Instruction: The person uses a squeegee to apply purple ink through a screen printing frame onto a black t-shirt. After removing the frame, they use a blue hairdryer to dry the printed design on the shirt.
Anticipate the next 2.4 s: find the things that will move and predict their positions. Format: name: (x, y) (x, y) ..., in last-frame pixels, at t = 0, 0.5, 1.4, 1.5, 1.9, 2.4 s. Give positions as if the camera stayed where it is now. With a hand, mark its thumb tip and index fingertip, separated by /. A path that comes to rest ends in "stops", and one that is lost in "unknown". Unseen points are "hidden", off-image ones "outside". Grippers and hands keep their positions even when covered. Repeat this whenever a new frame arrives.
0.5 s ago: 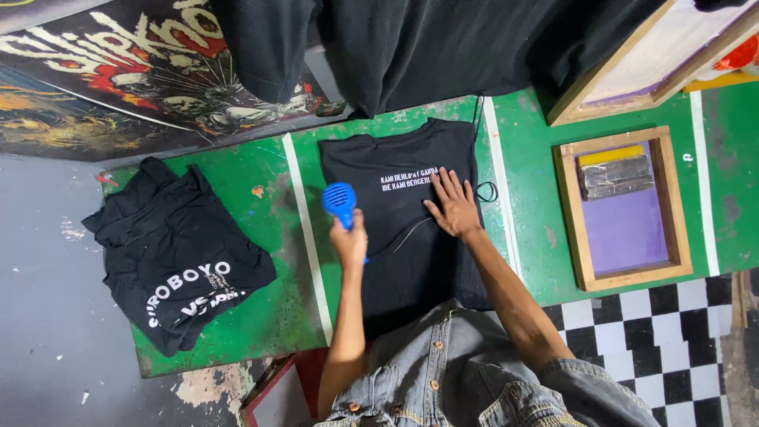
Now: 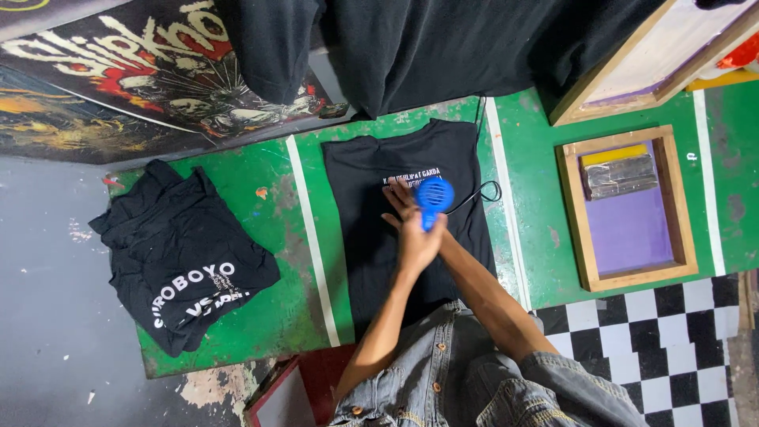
blue hairdryer: (434, 198) (367, 194) (484, 212) (471, 206) (341, 205) (439, 218)
left hand: (442, 213)/(432, 220) (384, 207)/(380, 215) (484, 230)/(472, 234) (471, 224)/(460, 231) (358, 215)/(356, 225) (446, 235)/(441, 236)
right hand: (385, 217)/(384, 190) (412, 209)/(414, 182) (381, 218)/(377, 193) (386, 218)/(379, 194) (418, 209)/(415, 183) (401, 215)/(398, 186)

